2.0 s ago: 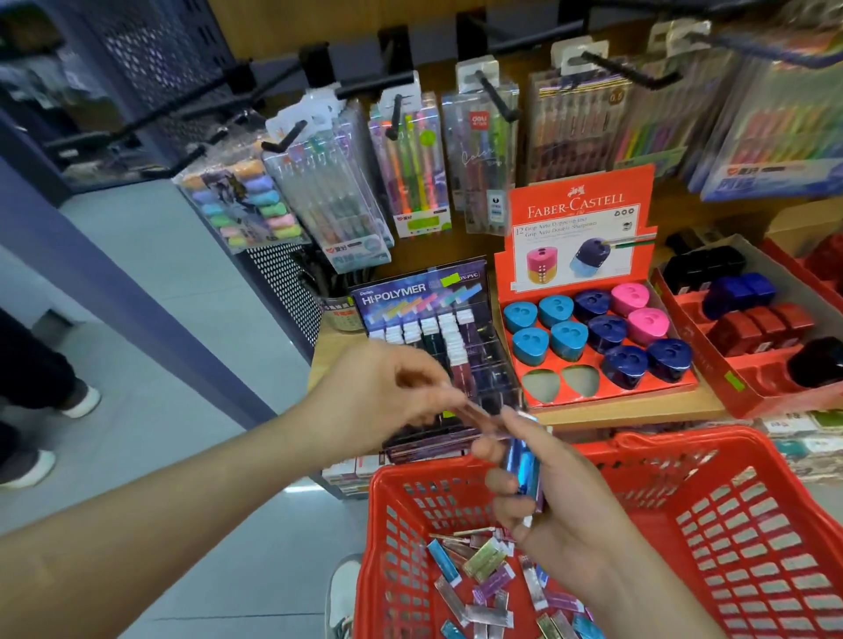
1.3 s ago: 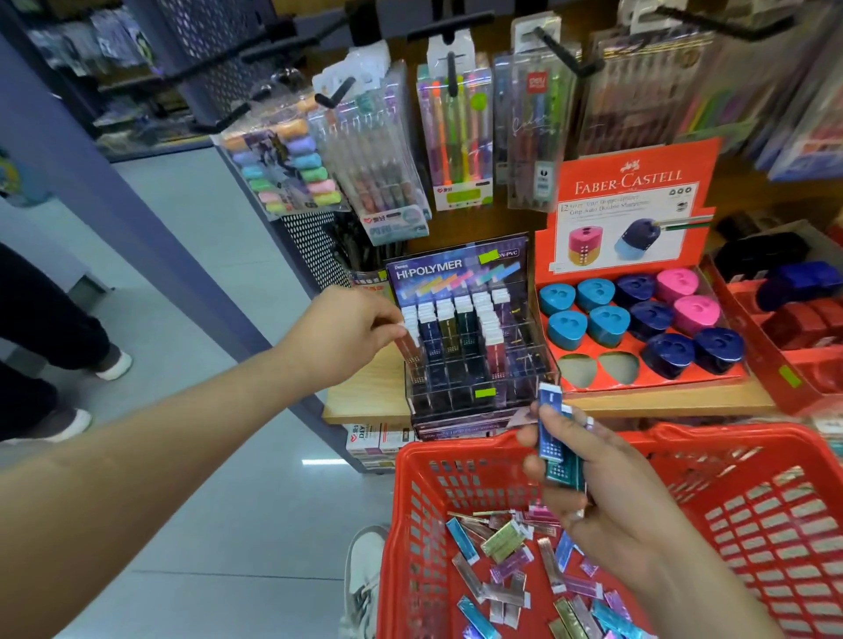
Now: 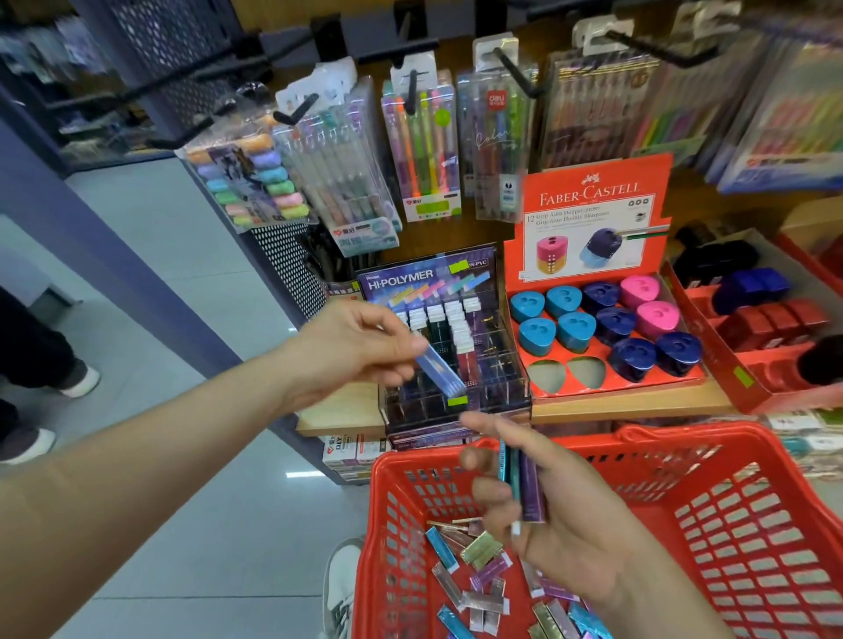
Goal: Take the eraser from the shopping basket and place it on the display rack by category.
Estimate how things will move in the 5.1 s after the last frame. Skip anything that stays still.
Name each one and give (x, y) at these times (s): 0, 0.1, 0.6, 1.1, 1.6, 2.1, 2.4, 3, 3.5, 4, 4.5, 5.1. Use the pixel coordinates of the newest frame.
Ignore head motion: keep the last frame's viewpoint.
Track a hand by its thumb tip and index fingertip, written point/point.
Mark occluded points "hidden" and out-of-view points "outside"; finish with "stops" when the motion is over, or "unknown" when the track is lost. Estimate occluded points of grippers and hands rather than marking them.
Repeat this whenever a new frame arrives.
blue lead case: (439, 370) (406, 332) (395, 334) (403, 341) hidden hidden hidden hidden hidden hidden hidden hidden
teal lead case: (504, 464) (511, 459) (535, 437) (530, 425) (522, 426) (455, 355) (395, 322) (407, 319) (439, 328) hidden hidden hidden
teal lead case: hidden hidden hidden (562, 473) (569, 423) (548, 443) (551, 436) (548, 433) (550, 424) (520, 384) (507, 411) (410, 308)
pink lead case: (532, 487) (544, 483) (566, 477) (583, 454) (588, 421) (577, 453) (592, 468) (595, 461) (606, 442) (602, 420) (582, 394) (581, 463)
left hand: (421, 352)/(415, 353) (395, 312)/(383, 310) (400, 314)/(390, 310) (410, 327)/(403, 315) (510, 342)/(511, 345) (446, 333)/(447, 329) (388, 298)/(389, 295) (401, 298)/(400, 296) (441, 309)/(435, 306) (499, 342)/(506, 342) (513, 369)/(519, 356) (396, 296)/(399, 292)
right hand: (482, 426)/(451, 421) (499, 437)/(467, 417) (520, 426)/(503, 409) (522, 417)/(508, 414) (505, 419)/(521, 415) (536, 415)/(534, 369) (541, 430)/(526, 408) (544, 437)/(529, 424) (550, 434)/(542, 435) (532, 411)/(533, 394) (508, 379)/(526, 362) (564, 430)/(517, 413)

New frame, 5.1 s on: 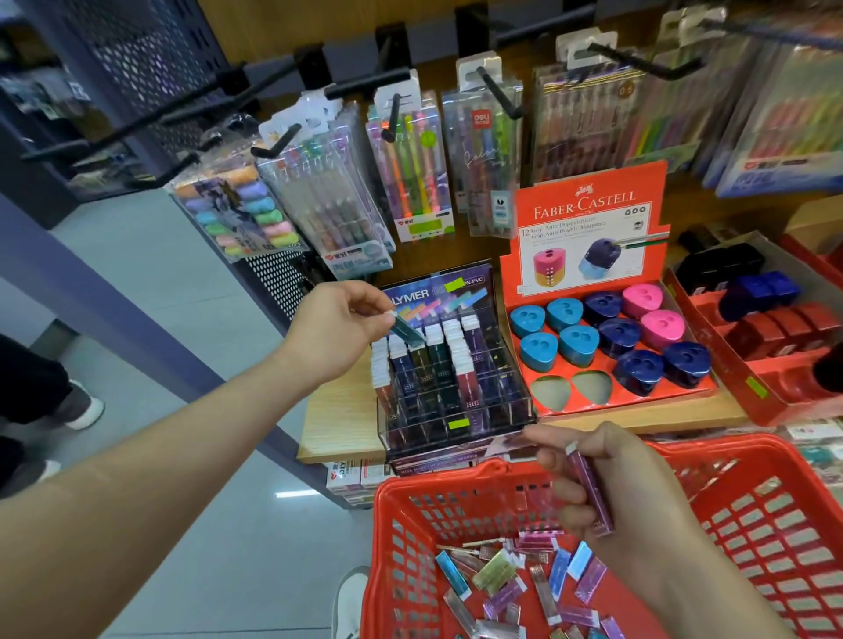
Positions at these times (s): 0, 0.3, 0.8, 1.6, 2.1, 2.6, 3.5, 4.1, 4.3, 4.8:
pink lead case: (589, 487) (569, 457) (566, 455) (539, 421) (504, 418) (467, 383) hidden hidden hidden hidden
left hand: (391, 319)/(393, 315) (394, 318)/(395, 316) (404, 316)/(405, 312) (439, 340)/(438, 337) (490, 390)/(491, 382) (462, 366)/(465, 361) (550, 422)/(554, 427) (488, 632)/(483, 557) outside/(486, 555) (534, 610)/(518, 556)
right hand: (569, 453)/(520, 436) (559, 441)/(531, 410) (553, 440)/(535, 424) (538, 466)/(524, 439) (516, 436)/(517, 422) (534, 430)/(531, 383) (654, 511)/(624, 495) (574, 623)/(547, 572) (538, 571)/(519, 526) (542, 603)/(536, 558)

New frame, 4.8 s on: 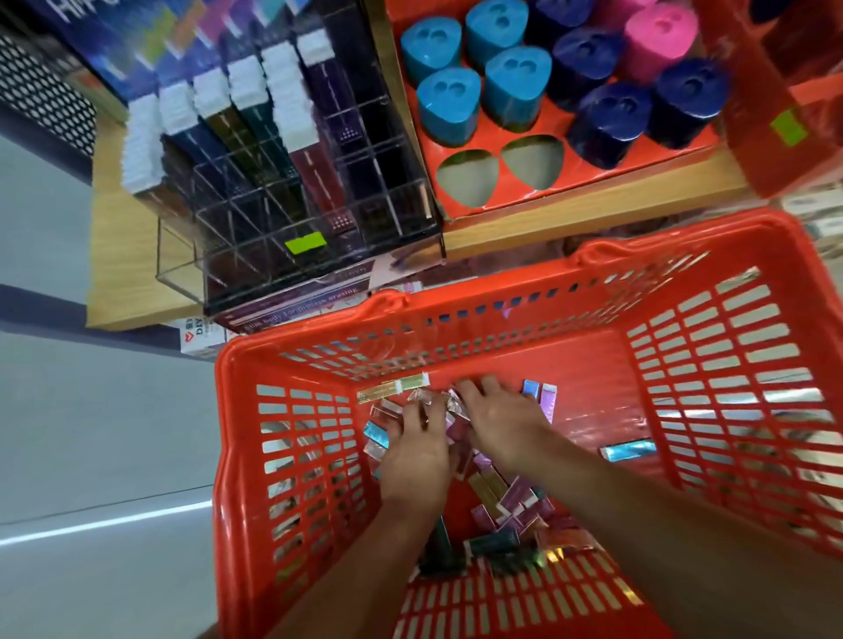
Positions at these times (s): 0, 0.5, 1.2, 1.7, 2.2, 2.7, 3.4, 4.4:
gold lead case: hidden (449, 423) (446, 360) (154, 213) (171, 90) (223, 138) hidden hidden
gold lead case: hidden hidden (485, 472) (306, 417) (391, 279) (352, 263) (259, 178) (204, 126)
pink lead case: hidden hidden (554, 519) (395, 424) (468, 322) (452, 312) (436, 260) (415, 197)
left hand: (455, 434)/(439, 387) (453, 437)/(448, 416) (458, 399)/(500, 385) (38, 148)/(19, 119) (131, 27)/(143, 35) (211, 104)/(201, 106) (237, 84)/(244, 54) (183, 59)/(185, 55)
right hand: (465, 424)/(460, 384) (485, 456)/(459, 422) (447, 431)/(426, 371) (230, 351)/(164, 222) (355, 290)/(358, 257) (323, 290)/(347, 250) (335, 217)/(347, 145) (401, 208)/(389, 193)

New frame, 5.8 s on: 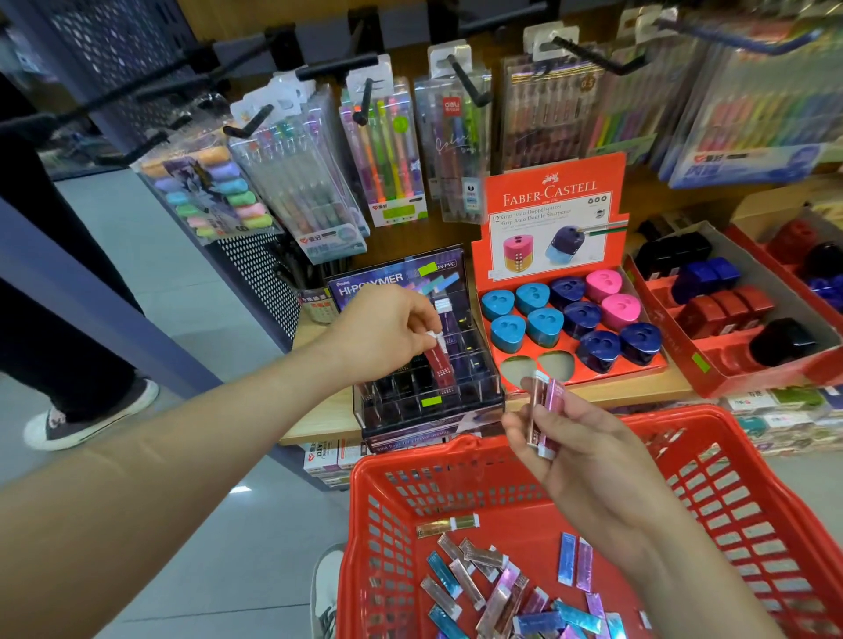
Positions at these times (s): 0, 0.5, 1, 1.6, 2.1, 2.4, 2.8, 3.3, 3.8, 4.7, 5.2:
pink-purple lead case: (551, 415) (545, 415) (527, 401) (507, 352) (444, 354) (438, 362) (438, 366) (443, 372) hidden hidden hidden
copper lead case: (536, 410) (521, 409) (487, 414) (505, 396) (492, 386) (518, 398) (506, 394) (491, 389) (429, 326) (356, 350) (348, 370)
left hand: (436, 339)/(439, 331) (446, 351)/(449, 342) (502, 340)/(505, 357) (479, 356)/(479, 356) (454, 327)/(449, 324) (441, 345)/(433, 343) (436, 355)/(429, 351) (449, 364)/(434, 357) (411, 317)/(422, 308) (350, 331)/(350, 327) (347, 354)/(346, 347)
right hand: (527, 412)/(511, 394) (514, 412)/(503, 396) (499, 414)/(492, 400) (487, 353)/(485, 356) (494, 363)/(482, 357) (527, 408)/(523, 387) (527, 407)/(519, 389) (514, 419)/(511, 403) (484, 382)/(461, 378) (498, 407)/(478, 366) (501, 407)/(480, 364)

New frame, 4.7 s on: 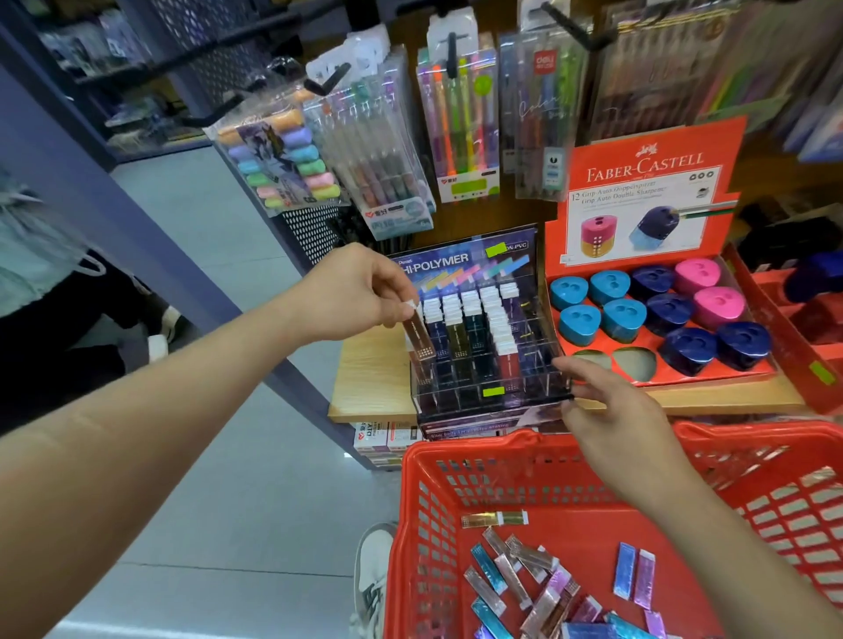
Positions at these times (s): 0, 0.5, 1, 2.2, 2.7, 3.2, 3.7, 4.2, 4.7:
copper lead case: (418, 332) (408, 352) (418, 356) (419, 363) stops
pink lead case: hidden hidden hidden hidden hidden hidden hidden outside (639, 612)
bunch of teal and brown lead cases: hidden hidden hidden hidden hidden hidden (629, 597) (656, 571) (686, 610)
left hand: (412, 312)/(413, 307) (408, 336)/(406, 328) (419, 339)/(421, 333) (562, 628)/(536, 611) outside/(527, 577) (581, 618)/(570, 576) (589, 570)/(589, 573) (661, 611)/(649, 617) (678, 520)/(662, 508)
right hand: (567, 404)/(547, 358) (571, 404)/(549, 356) (551, 392)/(546, 363) outside (630, 634)/(670, 628) outside/(604, 622) (620, 600)/(598, 552) (632, 526)/(613, 517) (666, 523)/(603, 520)

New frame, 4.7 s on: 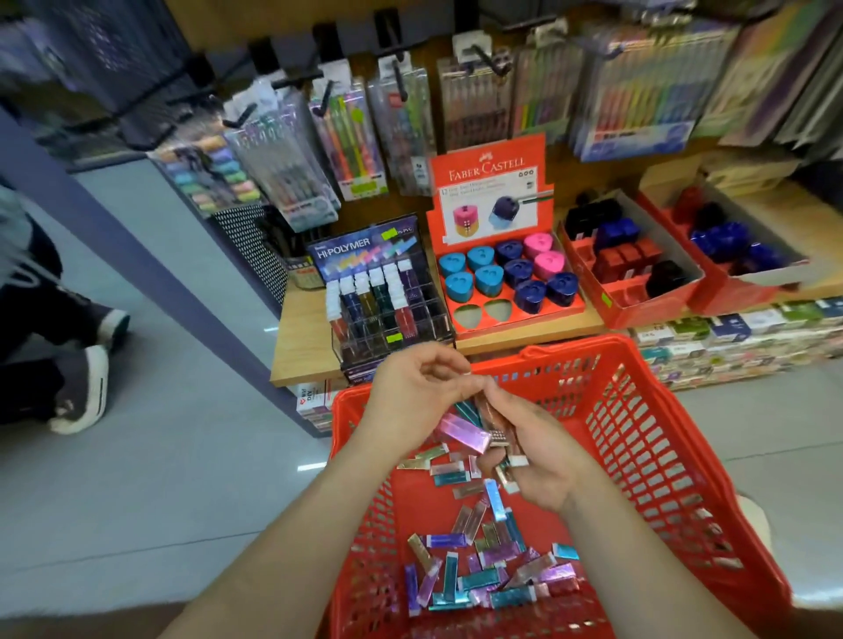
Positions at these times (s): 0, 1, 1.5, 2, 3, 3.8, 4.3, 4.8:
pink lead case: (464, 432) (400, 307) (404, 319) hidden hidden hidden hidden hidden
reddish-brown lead case: hidden (473, 380) (479, 386) (433, 346) (361, 282) (353, 288) (358, 291) (362, 294)
bunch of teal and brown lead cases: (495, 432) (486, 373) (481, 377) (479, 366) (485, 385) (461, 366) (456, 372) (443, 365)
left hand: (485, 378)/(473, 371) (385, 293)/(386, 287) (402, 303)/(400, 296) (465, 323)/(469, 349) (349, 265)/(355, 261) (348, 271)/(351, 265) (352, 273)/(354, 267) (364, 272)/(358, 272)
right hand: (480, 382)/(453, 395) (456, 353)/(456, 335) (451, 367)/(449, 343) (468, 385)/(435, 348) (470, 335)/(463, 326) (435, 338)/(430, 347) (437, 344)/(425, 353) (420, 343)/(412, 342)

